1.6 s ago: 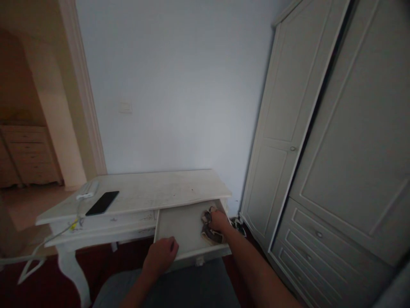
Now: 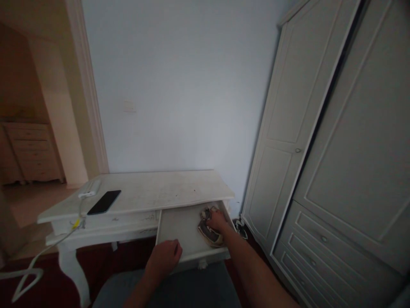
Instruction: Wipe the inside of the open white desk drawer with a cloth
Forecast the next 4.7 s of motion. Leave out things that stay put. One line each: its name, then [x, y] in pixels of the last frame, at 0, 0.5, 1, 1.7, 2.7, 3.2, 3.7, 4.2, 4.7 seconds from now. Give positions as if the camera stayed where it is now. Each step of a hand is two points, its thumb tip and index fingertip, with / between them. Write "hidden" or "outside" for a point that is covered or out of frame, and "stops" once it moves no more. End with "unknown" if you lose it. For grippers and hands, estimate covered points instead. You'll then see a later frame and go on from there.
brown and beige patterned cloth: [208, 228] [201, 237] [173, 235] [179, 233] [182, 222] [206, 220] [187, 241] [180, 237] [184, 236]
left hand: [178, 245]/[177, 250] [178, 245]/[177, 250] [178, 246]/[177, 252] [178, 247]/[178, 252] [177, 247]/[177, 253] [178, 246]/[177, 252] [180, 245]/[179, 250] [178, 242]/[180, 229] [175, 237]/[180, 223]
right hand: [207, 223]/[209, 214] [204, 248]/[202, 237] [173, 245]/[172, 239] [176, 231]/[179, 217] [184, 224]/[183, 214] [208, 226]/[209, 219] [193, 251]/[191, 238] [176, 244]/[174, 232] [203, 252]/[202, 245]

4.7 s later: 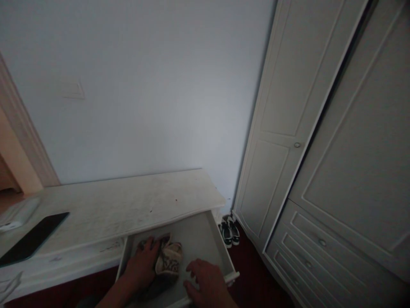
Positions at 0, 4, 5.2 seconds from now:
brown and beige patterned cloth: [164, 260] [187, 234] [201, 242]
left hand: [151, 266]/[159, 242] [184, 228]/[188, 220] [201, 238]/[204, 230]
right hand: [185, 289]/[185, 275] [184, 282]/[193, 285] [193, 281]/[192, 283]

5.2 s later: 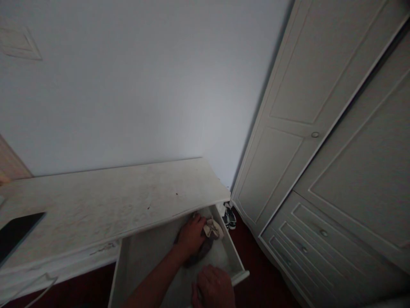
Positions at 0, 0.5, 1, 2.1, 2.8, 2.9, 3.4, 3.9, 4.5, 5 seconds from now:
brown and beige patterned cloth: [205, 237] [172, 237] [156, 272] [126, 271] [122, 274] [119, 296] [128, 257] [125, 274] [126, 265] [125, 282]
left hand: [205, 234]/[207, 224] [169, 228]/[172, 220] [155, 277]/[162, 255] [117, 285]/[126, 259] [119, 277]/[128, 254] [113, 302]/[129, 273] [122, 259]/[130, 243] [117, 282]/[129, 259] [120, 267]/[130, 250] [124, 285]/[131, 267]
right hand: [199, 282]/[199, 286] [196, 280]/[198, 285] [190, 275]/[195, 283] [195, 276]/[196, 286] stops

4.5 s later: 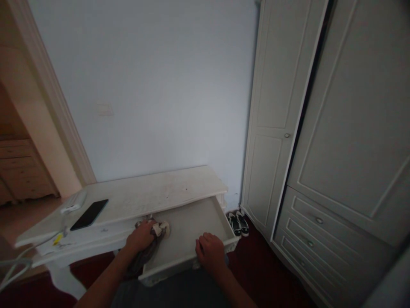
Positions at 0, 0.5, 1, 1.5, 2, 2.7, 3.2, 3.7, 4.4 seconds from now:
brown and beige patterned cloth: [154, 235] [153, 245] [153, 246] [153, 247] hidden hidden [155, 231] [133, 263] [163, 286]
left hand: [150, 234]/[156, 227] [153, 245]/[157, 237] unknown

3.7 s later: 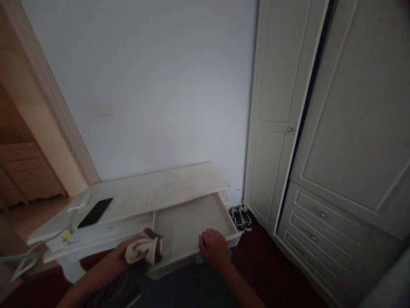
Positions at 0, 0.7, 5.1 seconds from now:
brown and beige patterned cloth: [140, 257] [169, 278] [235, 242]
left hand: [145, 254]/[151, 242] [166, 274]/[176, 278] [225, 244]/[230, 231]
right hand: [202, 236]/[203, 241] [204, 239]/[207, 244] [210, 225]/[206, 224]

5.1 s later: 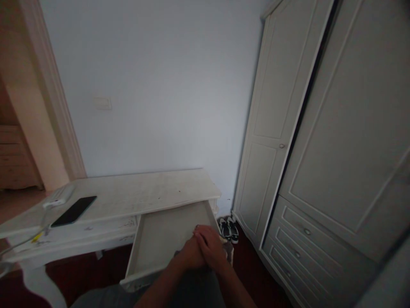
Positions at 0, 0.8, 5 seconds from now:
brown and beige patterned cloth: [221, 254] [171, 260] [222, 221]
left hand: [211, 255]/[216, 242] [157, 273]/[160, 259] [163, 271]/[156, 268]
right hand: [197, 235]/[193, 233] [162, 282]/[163, 254] [200, 224]/[202, 216]

